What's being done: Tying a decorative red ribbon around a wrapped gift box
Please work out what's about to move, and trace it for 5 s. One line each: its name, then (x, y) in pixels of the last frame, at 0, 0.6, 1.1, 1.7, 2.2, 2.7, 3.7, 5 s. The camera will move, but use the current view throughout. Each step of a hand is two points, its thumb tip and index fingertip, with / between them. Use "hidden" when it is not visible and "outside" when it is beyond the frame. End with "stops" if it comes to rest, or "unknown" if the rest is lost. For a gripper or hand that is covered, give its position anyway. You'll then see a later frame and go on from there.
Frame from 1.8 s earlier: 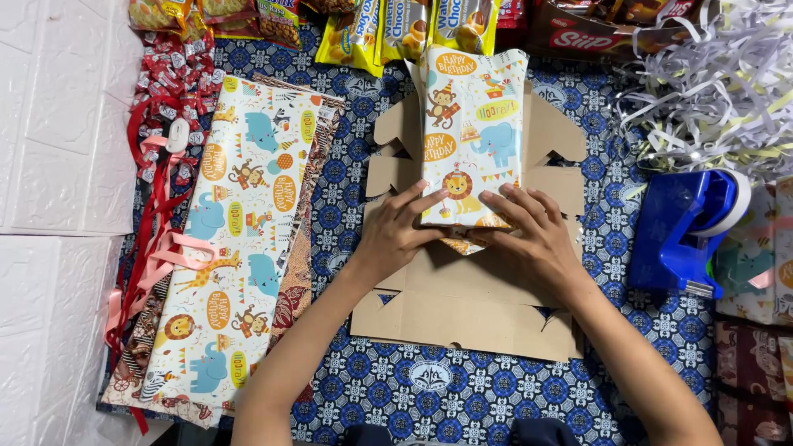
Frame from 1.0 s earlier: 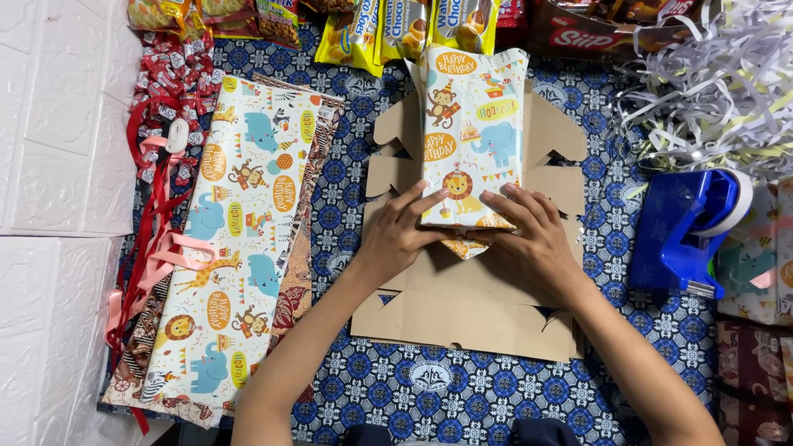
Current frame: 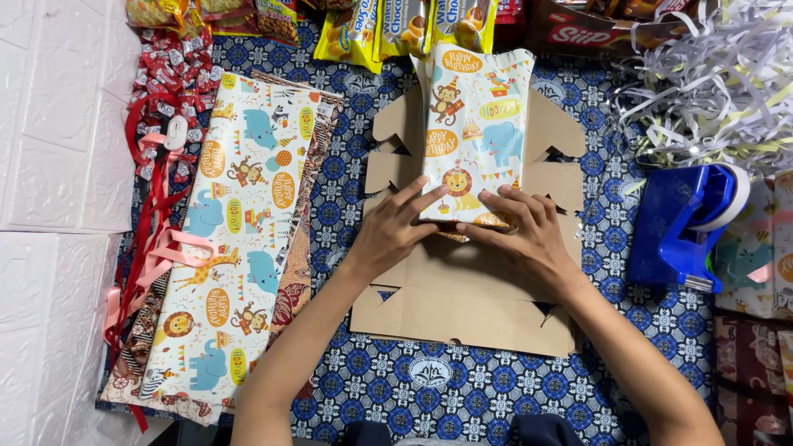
left hand: (440, 227)/(437, 218) (436, 218)/(420, 228) (438, 223)/(449, 228) (438, 226)/(458, 227) (433, 225)/(460, 228) (435, 226)/(464, 231) (442, 232)/(468, 222) (449, 246)/(474, 229)
right hand: (479, 232)/(464, 229) (486, 230)/(481, 233) (497, 225)/(478, 234) (489, 225)/(470, 230) (490, 226)/(467, 230) (494, 225)/(478, 217) (492, 229)/(474, 227) (488, 233)/(481, 226)

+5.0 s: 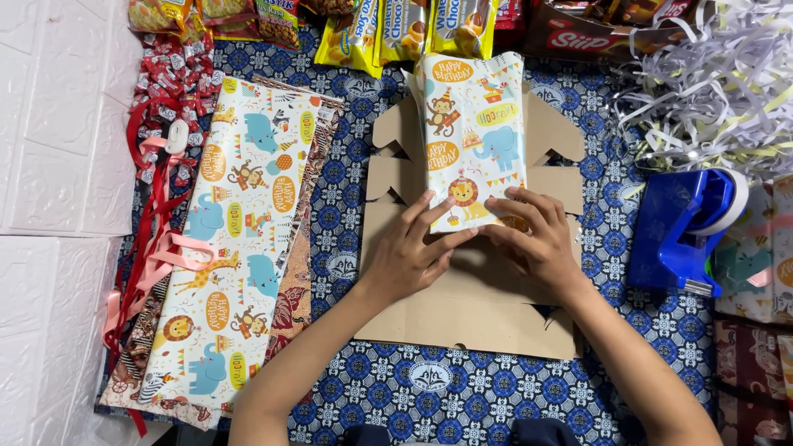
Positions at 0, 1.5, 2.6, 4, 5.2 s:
right hand: (489, 236)/(482, 229) (519, 228)/(503, 223) (702, 210)/(703, 206) (492, 219)/(486, 215) (484, 239)/(478, 221)

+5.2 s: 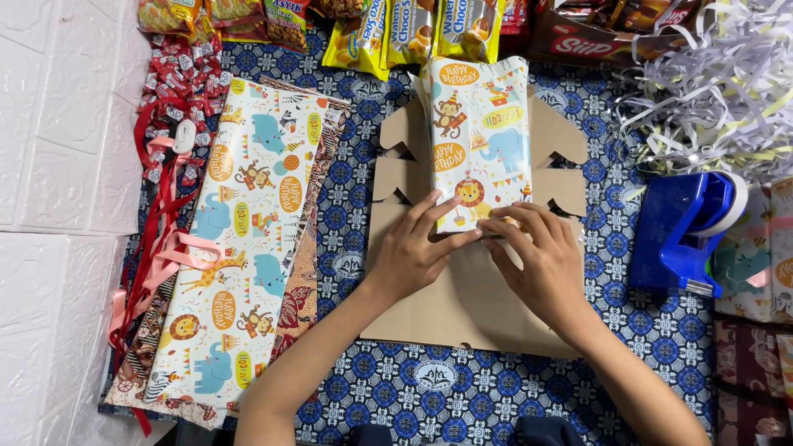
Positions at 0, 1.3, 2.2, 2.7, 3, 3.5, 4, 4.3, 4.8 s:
gift box wrapped in animal-print birthday paper: (481, 151) (482, 151) (481, 151) (483, 151) (495, 178) (482, 347) (475, 179) stops
left hand: (448, 242)/(481, 232) (445, 241)/(479, 233) (448, 238)/(476, 213) (441, 228)/(427, 185) (436, 225)/(433, 180) (452, 275)/(470, 247) (425, 214)/(431, 174) (418, 213)/(424, 176) (433, 223)/(430, 176)
right hand: (490, 239)/(485, 222) (493, 239)/(485, 233) (503, 248)/(484, 240) (544, 216)/(541, 180) (549, 245)/(515, 247) (492, 328)/(469, 264) (520, 193)/(524, 157) (524, 211)/(523, 180) (522, 210)/(531, 178)

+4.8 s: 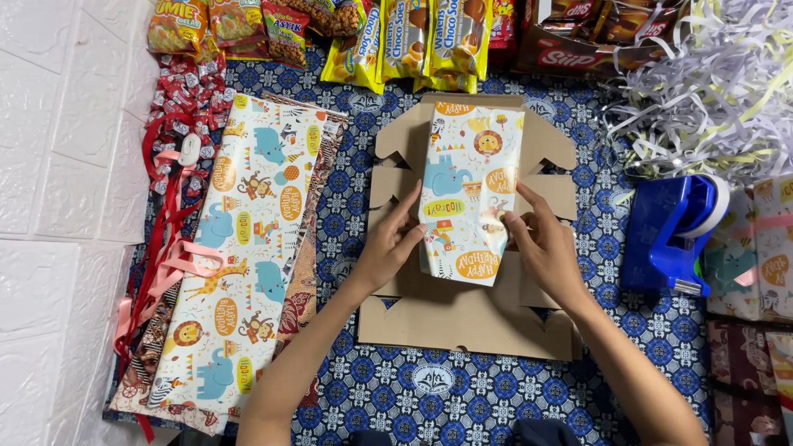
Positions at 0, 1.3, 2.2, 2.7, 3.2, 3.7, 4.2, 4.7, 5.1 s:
gift box wrapped in animal-print birthday paper: (471, 185) (475, 183) (471, 178) (471, 176) (471, 176) (470, 174) stops
left hand: (426, 228)/(423, 183) (421, 218)/(419, 210) (442, 235)/(426, 203) (442, 234)/(429, 195) (436, 233)/(439, 209) (444, 235)/(469, 221) (439, 236)/(464, 230) (432, 224)/(457, 221) (435, 224)/(457, 227)
right hand: (511, 214)/(520, 184) (502, 224)/(517, 185) (498, 237)/(519, 184) (500, 235)/(502, 191) (490, 243)/(496, 198) (487, 238)/(475, 215) (498, 227)/(471, 227) (491, 234)/(472, 234) (498, 223)/(474, 230)

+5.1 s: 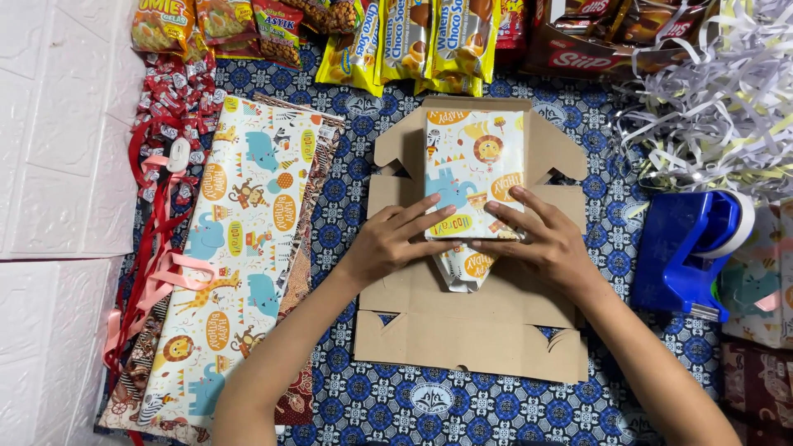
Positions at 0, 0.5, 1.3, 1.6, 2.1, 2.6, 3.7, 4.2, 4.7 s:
gift box wrapped in animal-print birthday paper: (475, 180) (474, 179) (473, 177) (474, 177) (474, 178) (475, 174) (477, 179) (484, 284) (483, 282)
left hand: (436, 241)/(460, 244) (435, 238)/(440, 247) (438, 241)/(445, 248) (440, 248)/(448, 250) (432, 248)/(446, 245) (432, 247)/(443, 244) (458, 248)/(451, 241) (449, 325)/(454, 278) (442, 318)/(417, 284)
right hand: (504, 238)/(478, 246) (507, 243)/(489, 247) (497, 241)/(487, 248) (498, 246)/(494, 254) (505, 240)/(489, 246) (499, 243)/(479, 246) (495, 248)/(494, 244) (529, 290)/(515, 264) (521, 336)/(558, 300)

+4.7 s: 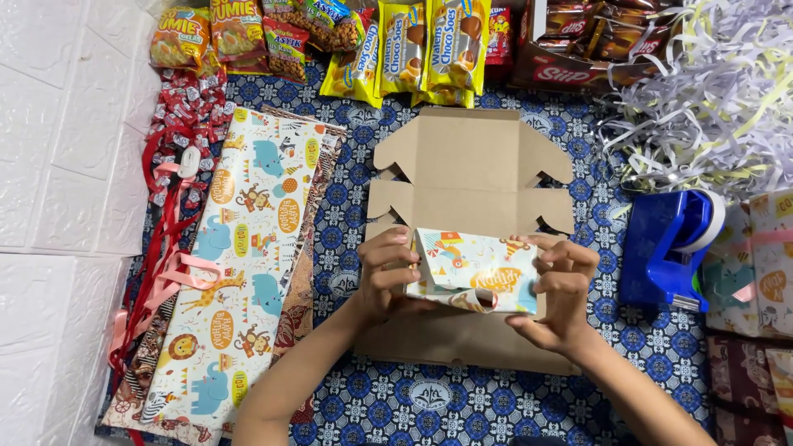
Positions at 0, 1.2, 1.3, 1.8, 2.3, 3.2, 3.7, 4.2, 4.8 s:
left hand: (438, 307)/(414, 275) (425, 305)/(429, 294) (427, 298)/(427, 287) (430, 296)/(444, 297) (440, 310)/(426, 281) (423, 300)/(422, 288) (429, 295)/(423, 291) (422, 297)/(434, 294) (424, 280)/(449, 275)
right hand: (512, 322)/(545, 288) (495, 324)/(504, 303) (494, 323)/(501, 303) (502, 319)/(485, 304) (509, 317)/(490, 306) (501, 317)/(518, 287) (499, 315)/(518, 293) (498, 305)/(482, 301) (505, 295)/(482, 284)

